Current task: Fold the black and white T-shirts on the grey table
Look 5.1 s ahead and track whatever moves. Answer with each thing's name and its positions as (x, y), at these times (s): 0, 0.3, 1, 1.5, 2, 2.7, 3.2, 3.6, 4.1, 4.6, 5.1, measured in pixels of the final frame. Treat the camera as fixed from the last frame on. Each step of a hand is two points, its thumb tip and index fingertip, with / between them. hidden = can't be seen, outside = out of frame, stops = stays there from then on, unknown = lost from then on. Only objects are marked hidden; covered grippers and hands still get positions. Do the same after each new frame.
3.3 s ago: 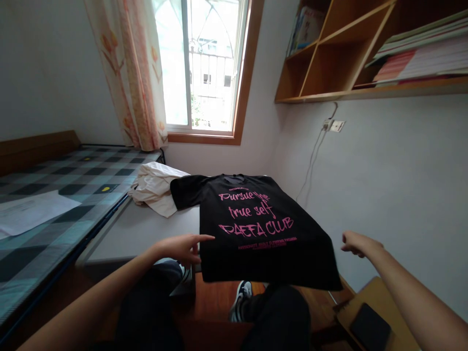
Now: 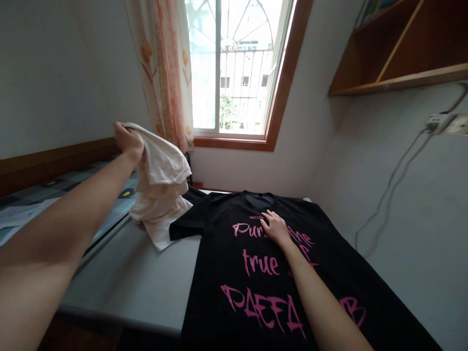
white T-shirt: hidden (178, 190) (201, 214) (187, 192) (228, 218) (271, 244) (270, 245) (268, 246) (260, 220) (271, 200) (250, 240)
right hand: (261, 220)/(262, 213) (253, 216)/(252, 212) (250, 226)/(244, 221) (254, 190)/(253, 188) unknown

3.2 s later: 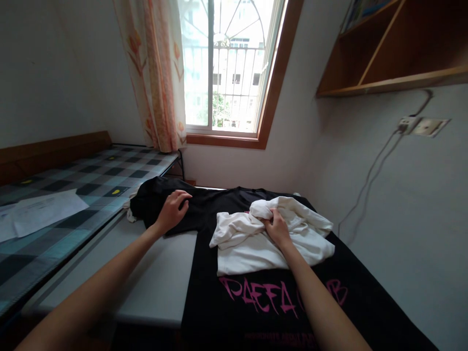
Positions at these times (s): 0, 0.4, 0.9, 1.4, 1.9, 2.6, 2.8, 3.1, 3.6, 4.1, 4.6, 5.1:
white T-shirt: (263, 238) (262, 239) (255, 214) (266, 194) (245, 234) (247, 232) (247, 230) (239, 235) (237, 232) (236, 231) (242, 233) (240, 235)
left hand: (186, 203)/(191, 197) (205, 222)/(208, 216) (237, 226)/(237, 208) (211, 174)/(214, 179) (203, 220)/(204, 213) (244, 244)/(251, 232) (252, 245)/(253, 206) (237, 217)/(240, 204) unknown
right hand: (266, 218)/(266, 212) (272, 214)/(270, 206) (288, 154)/(288, 146) (355, 129)/(354, 130) (284, 223)/(287, 221) (286, 232)/(283, 233) (272, 203)/(270, 203) (250, 221)/(246, 210) (309, 274)/(291, 250) (303, 239)/(304, 241) (308, 229)/(304, 225) (315, 247)/(305, 238)

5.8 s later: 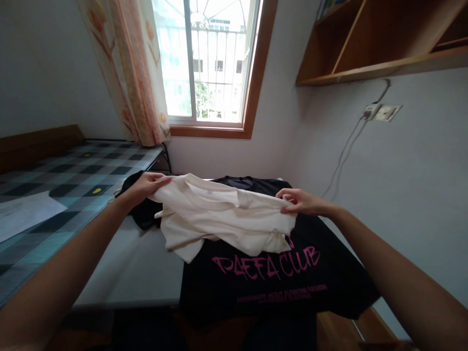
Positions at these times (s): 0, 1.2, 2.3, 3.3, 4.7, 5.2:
white T-shirt: (222, 214) (226, 223) (238, 171) (325, 295) (240, 234) (237, 227)
left hand: (173, 180)/(171, 186) (152, 224)/(156, 224) (121, 106)/(118, 106) (101, 63)/(114, 67) (215, 180)/(214, 182) (216, 171)/(214, 174)
right hand: (281, 211)/(279, 203) (302, 214)/(303, 216) (380, 105)/(387, 112) outside (254, 183)/(253, 178) (257, 167)/(257, 168)

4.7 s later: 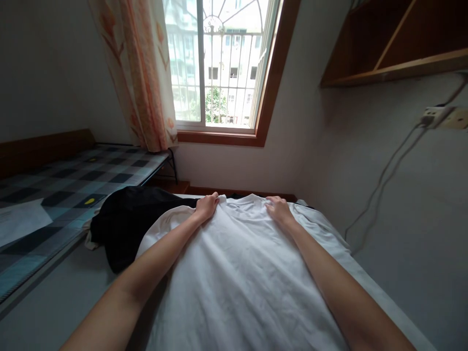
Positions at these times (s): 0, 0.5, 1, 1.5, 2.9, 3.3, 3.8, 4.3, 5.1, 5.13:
white T-shirt: (247, 278) (243, 270) (243, 266) (243, 269) (249, 299) (250, 297) (248, 294) (249, 284) (249, 292) (249, 292)
left hand: (219, 200)/(217, 201) (220, 189)/(218, 191) (225, 192)/(224, 194) (227, 193)/(223, 195) (164, 202)/(156, 201) (163, 196)/(161, 195) (228, 246)/(230, 230) stops
right hand: (267, 205)/(267, 198) (272, 186)/(272, 186) (271, 194)/(270, 197) (246, 207)/(249, 198) (233, 226)/(235, 214) (233, 226)/(235, 215) (244, 219)/(243, 212) (319, 213)/(318, 213) (271, 212)/(277, 205) (266, 213)/(271, 206)

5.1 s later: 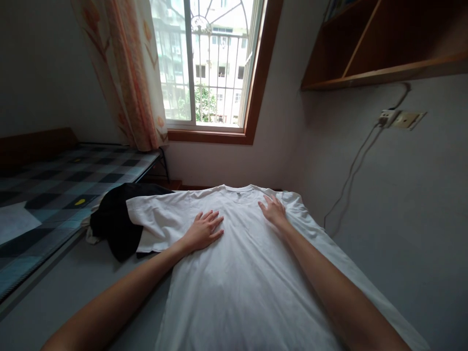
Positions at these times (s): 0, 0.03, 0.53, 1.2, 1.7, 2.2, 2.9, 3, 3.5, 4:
left hand: (223, 231)/(225, 219) (223, 231)/(224, 220) (187, 220)/(189, 214) (150, 222)/(142, 213) (166, 235)/(168, 228) (140, 222)/(137, 227) (143, 212)/(142, 220) (138, 211)/(138, 220) (145, 212)/(137, 220) (143, 221)/(133, 233)
right hand: (261, 202)/(265, 196) (256, 203)/(260, 197) (248, 211)/(252, 204) stops

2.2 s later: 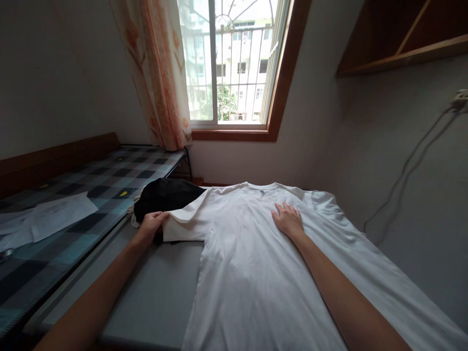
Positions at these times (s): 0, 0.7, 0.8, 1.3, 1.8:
left hand: (172, 212)/(170, 218) (174, 204)/(173, 211) (171, 203)/(170, 211) (176, 204)/(169, 211) (174, 212)/(166, 222)

